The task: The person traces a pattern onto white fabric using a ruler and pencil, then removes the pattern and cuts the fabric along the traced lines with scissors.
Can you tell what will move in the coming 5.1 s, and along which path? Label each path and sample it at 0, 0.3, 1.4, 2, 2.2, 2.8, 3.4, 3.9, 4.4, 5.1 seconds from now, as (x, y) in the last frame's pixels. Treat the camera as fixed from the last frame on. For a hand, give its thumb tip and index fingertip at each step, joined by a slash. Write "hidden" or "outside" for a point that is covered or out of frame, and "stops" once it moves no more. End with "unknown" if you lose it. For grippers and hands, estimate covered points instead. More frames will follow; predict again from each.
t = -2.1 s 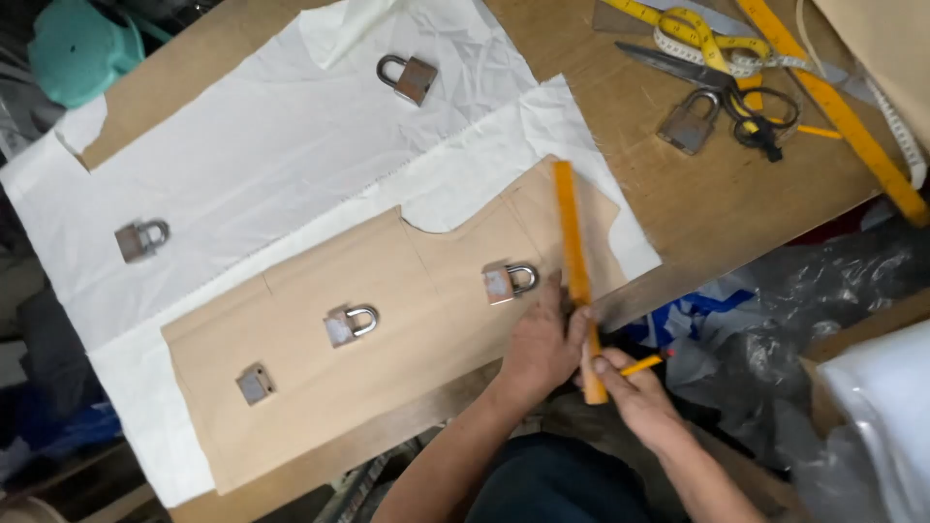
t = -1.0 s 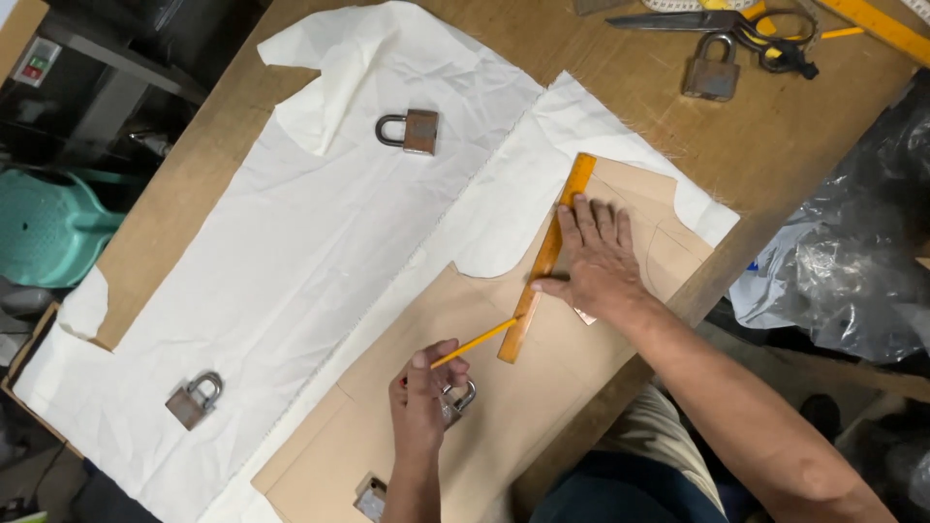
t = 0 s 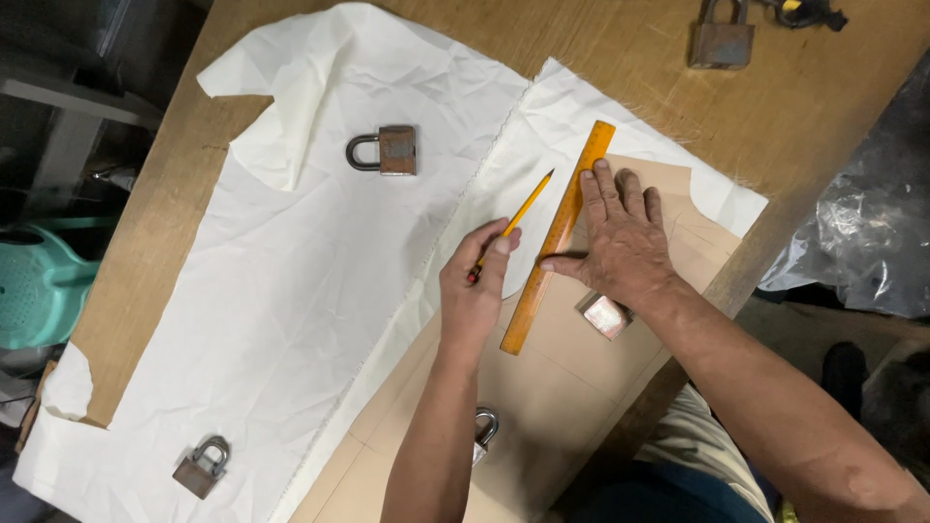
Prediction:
orange ruler: (558, 237) (558, 237) (558, 237) (565, 242) (559, 277) (564, 267) (432, 314) (431, 328) (425, 325) (464, 328)
yellow pencil: (513, 224) (516, 211) (559, 190) (489, 397) (508, 417) (656, 262) (647, 251) (644, 254) (646, 259) (667, 242)
pinkish silver padlock: (607, 312) (607, 312) (607, 312) (607, 312) (607, 312) (607, 312) (607, 312) (598, 376) (555, 451) (555, 451)
left hand: (503, 239)/(507, 219) (508, 225)/(510, 204) (555, 201)/(558, 193) (484, 421)/(485, 403) (513, 426)/(513, 403) (522, 367)/(503, 348) (512, 401)/(499, 386) (612, 379)/(601, 375) (501, 399)/(483, 397) (541, 359)/(530, 358)
right hand: (541, 267)/(588, 178) (539, 266)/(587, 178) (543, 270)/(588, 176) (539, 269)/(591, 179) (583, 300)/(583, 240) (629, 264)/(640, 242) (626, 261)/(608, 228) (623, 264)/(608, 232) (623, 271)/(607, 238) (613, 270)/(586, 269)

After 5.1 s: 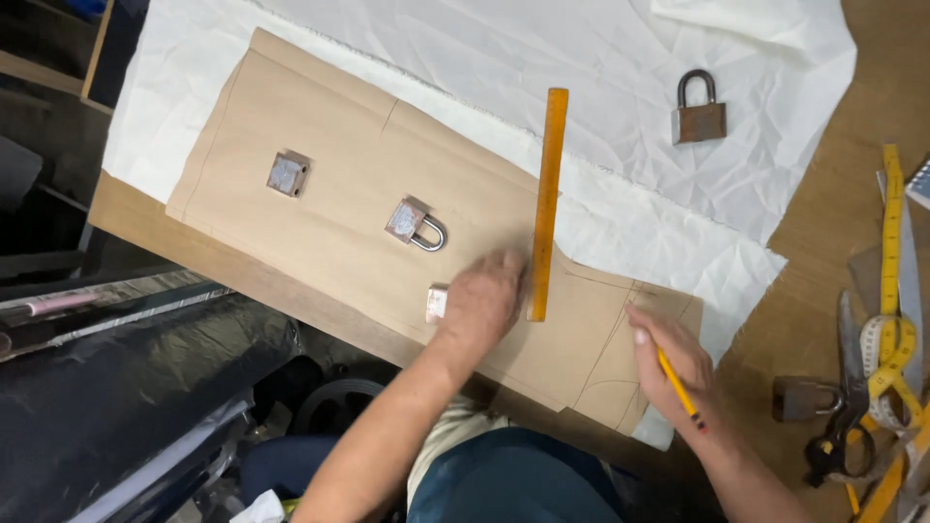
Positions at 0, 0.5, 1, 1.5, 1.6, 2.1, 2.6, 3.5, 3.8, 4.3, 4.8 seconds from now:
orange ruler: (548, 205) (537, 208) (543, 206) (543, 204) (542, 204) (541, 211) (541, 218) (542, 235) (543, 236) (546, 242) (547, 246)
yellow pencil: (670, 372) (605, 253) (594, 251) (593, 257) (594, 258) (595, 260) (599, 263) (610, 261) (613, 264) (620, 266) (624, 257)
left hand: (520, 280)/(514, 271) (532, 284)/(535, 211) (533, 285)/(539, 211) (535, 283)/(540, 211) (535, 283)/(540, 210) (542, 289)/(540, 218) (547, 296)/(540, 226) (565, 307)/(544, 244) (571, 308)/(545, 246) (586, 308)/(551, 252) (603, 304)/(554, 253)
right hand: (633, 333)/(623, 310) (579, 238)/(571, 218) (570, 233)/(564, 213) (566, 238)/(562, 219) (567, 240)/(562, 220) (567, 245)/(562, 226) (570, 250)/(562, 234) (578, 255)/(565, 241) (581, 261)/(568, 246) (587, 263)/(574, 250) (588, 258)/(574, 249)

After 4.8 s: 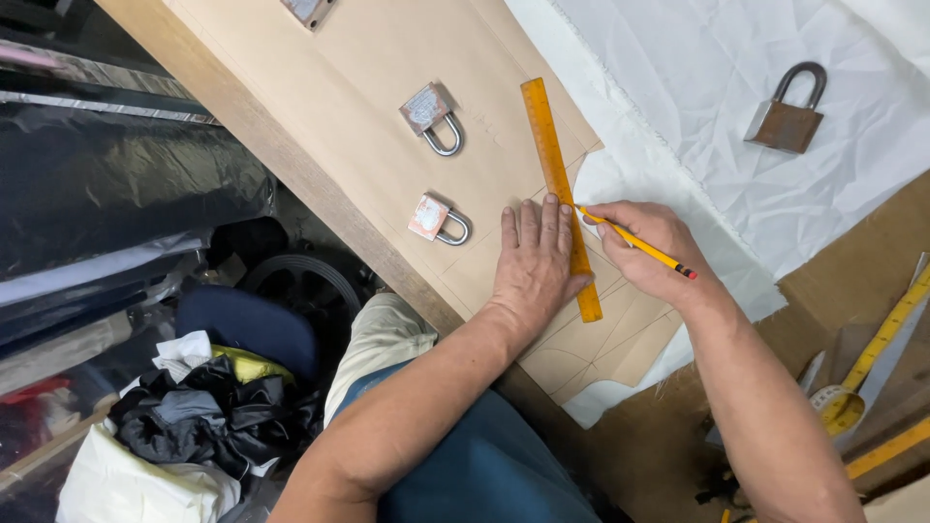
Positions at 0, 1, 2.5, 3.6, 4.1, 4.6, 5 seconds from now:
orange ruler: (561, 199) (562, 200) (563, 212) (618, 114) (581, 146) stops
yellow pencil: (636, 241) (652, 235) (665, 246) (554, 297) (567, 236) (573, 214) (572, 200)
left hand: (591, 280)/(565, 210) (576, 251)/(564, 203) (587, 256)/(562, 214) (524, 149)/(528, 140) (505, 181)/(578, 143) (509, 180)/(580, 149) (515, 177)/(579, 147)
right hand: (600, 228)/(588, 214) (614, 225)/(599, 215) (627, 235)/(611, 228) (563, 268)/(575, 245) (576, 207)/(593, 189) (585, 183)/(611, 170) (584, 173)/(610, 158)

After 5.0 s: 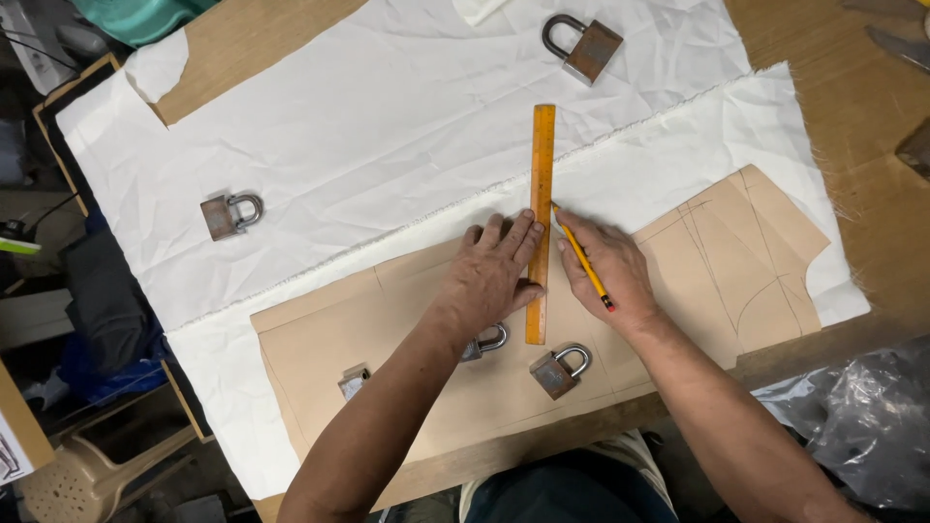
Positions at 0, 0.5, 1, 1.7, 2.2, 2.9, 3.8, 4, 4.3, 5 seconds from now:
orange ruler: (541, 224) (539, 209) (540, 227) (456, 299) (449, 273) (449, 268) (460, 267) stops
yellow pencil: (581, 256) (634, 345) (625, 340) (328, 401) (296, 385) (273, 357) (290, 286) (326, 253) (354, 241) (403, 216)
left hand: (542, 292)/(537, 228) (549, 285)/(524, 262) (487, 302)/(499, 276) (332, 408)/(338, 386) (304, 388)/(305, 368) (272, 359)/(289, 341) (284, 284)/(310, 272) (316, 245)/(345, 245) (347, 227)/(372, 235) (398, 198)/(422, 215)
right hand: (561, 240)/(557, 212) (611, 325)/(602, 298) (622, 334)/(609, 292) (435, 343)/(453, 344) (439, 275)/(521, 248) (409, 276)/(505, 248) (414, 274)/(502, 246) (415, 274)/(506, 247) (424, 279)/(511, 247) (427, 278)/(515, 246)

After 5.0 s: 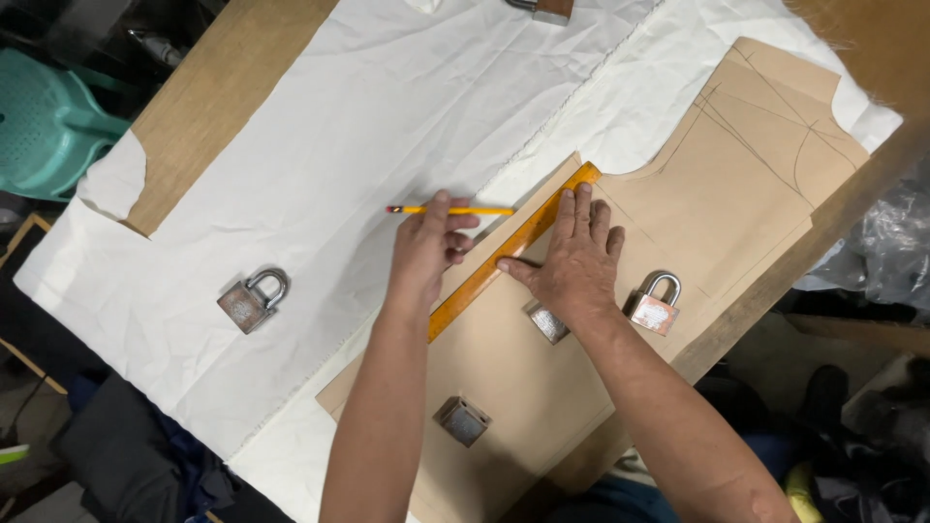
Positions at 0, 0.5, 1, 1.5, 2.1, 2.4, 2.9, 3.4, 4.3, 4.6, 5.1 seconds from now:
orange ruler: (509, 254) (509, 254) (509, 254) (509, 254) (507, 249) (503, 233) (506, 231) (504, 229) (503, 230) (503, 230) (508, 237)
yellow pencil: (450, 211) (506, 170) (513, 173) (421, 260) (317, 408) (356, 423) (370, 416) (375, 371) (518, 188) (405, 312) outside
left hand: (441, 192)/(467, 203) (504, 154)/(523, 162) (515, 164)/(529, 165) (425, 254)/(441, 258) (323, 399)/(344, 388) (363, 417)/(380, 406) (376, 415)/(397, 404) (379, 369)/(394, 354) (530, 184)/(539, 174) (409, 307)/(421, 299) outside
right hand: (497, 265)/(567, 197) (497, 266)/(565, 199) (501, 268)/(564, 200) (502, 272)/(563, 201) (489, 261)/(565, 187) (489, 241)/(568, 173) (486, 247)/(566, 175) (482, 246)/(564, 180) (519, 246)/(564, 175) (490, 251)/(563, 181) (491, 258)/(572, 181)

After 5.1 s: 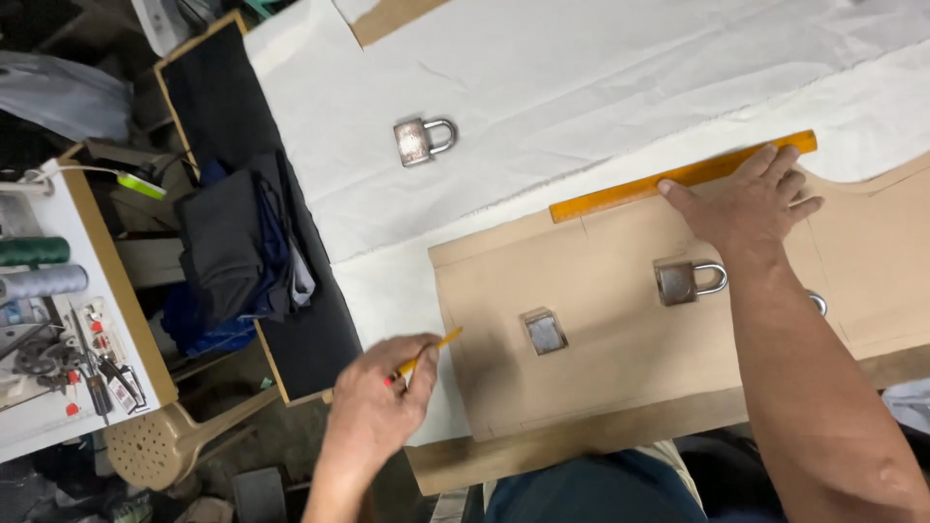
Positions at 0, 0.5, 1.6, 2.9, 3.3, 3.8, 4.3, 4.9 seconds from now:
orange ruler: (683, 176) (551, 243) (521, 250) (530, 247) (530, 247) (530, 247) (516, 237) (514, 229)
yellow pencil: (424, 356) (387, 363) (356, 324) (492, 195) (507, 196) (354, 269) (327, 319) (340, 322)
left hand: (432, 352)/(439, 344) (389, 362)/(404, 352) (358, 324)/(374, 311) (489, 185)/(508, 193) (510, 191)/(525, 208) (355, 267)/(363, 280) (329, 317)/(347, 319) (341, 318)/(359, 315)
right hand: (661, 185)/(781, 147) (535, 247)/(629, 212) (489, 255)/(588, 229) (495, 250)/(587, 224) (495, 252)/(585, 224) (489, 257)/(584, 230) (495, 245)/(585, 211) (482, 238)/(578, 205)

